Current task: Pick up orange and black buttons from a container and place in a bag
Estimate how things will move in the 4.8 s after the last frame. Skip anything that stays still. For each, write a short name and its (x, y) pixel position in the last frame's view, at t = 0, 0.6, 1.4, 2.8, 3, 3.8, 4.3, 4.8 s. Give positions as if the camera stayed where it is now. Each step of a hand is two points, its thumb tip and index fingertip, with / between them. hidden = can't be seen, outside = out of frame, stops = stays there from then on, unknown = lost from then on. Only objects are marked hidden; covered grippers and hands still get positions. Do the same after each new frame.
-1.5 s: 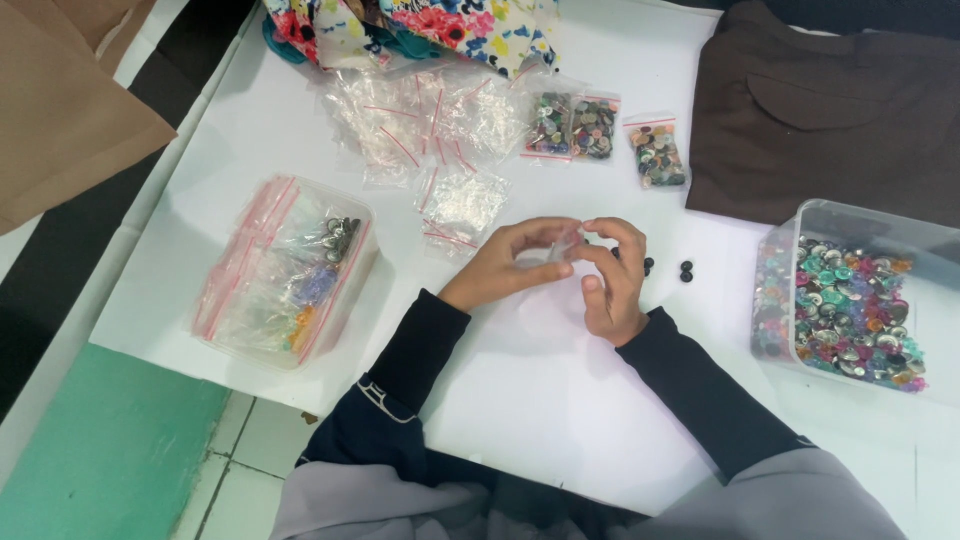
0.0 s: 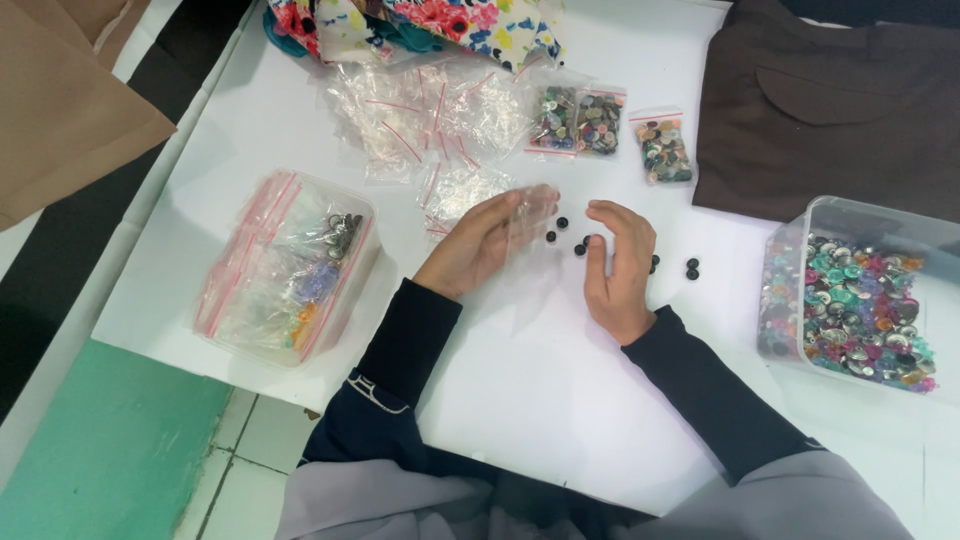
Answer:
small clear zip bag: (531, 218) (513, 220) (556, 256) (556, 266) (542, 253) (562, 272) (567, 265) (614, 284)
small bunch of black buttons: (569, 235) (550, 241) (570, 246) (543, 295) (535, 281) hidden hidden hidden
left hand: (518, 190)/(548, 191) (494, 178)/(539, 186) (552, 234)/(575, 227) (554, 233)/(594, 238) (533, 207)/(578, 212) (577, 249)/(603, 233) (557, 217)/(595, 226) (623, 256)/(647, 248)
right hand: (599, 235)/(591, 209) (553, 248)/(548, 237) (585, 241)/(568, 212) (619, 238)/(592, 220) (619, 258)/(607, 237) (605, 253)/(594, 229) (644, 268)/(634, 256) (654, 256)/(634, 242)

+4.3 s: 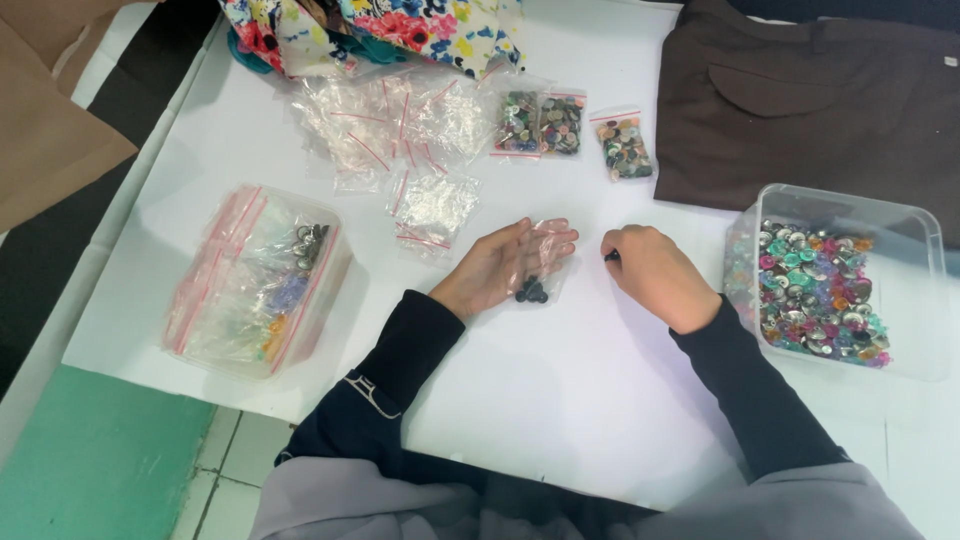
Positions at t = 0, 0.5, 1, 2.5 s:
small clear zip bag: (540, 262) (585, 278) (573, 260) (577, 215)
left hand: (526, 216)/(566, 223) (593, 250)/(617, 242) (565, 214)/(603, 222) (569, 227)/(572, 226)
right hand: (616, 261)/(606, 251) (619, 248)/(599, 235) (653, 274)/(647, 261) (587, 228)/(585, 215)

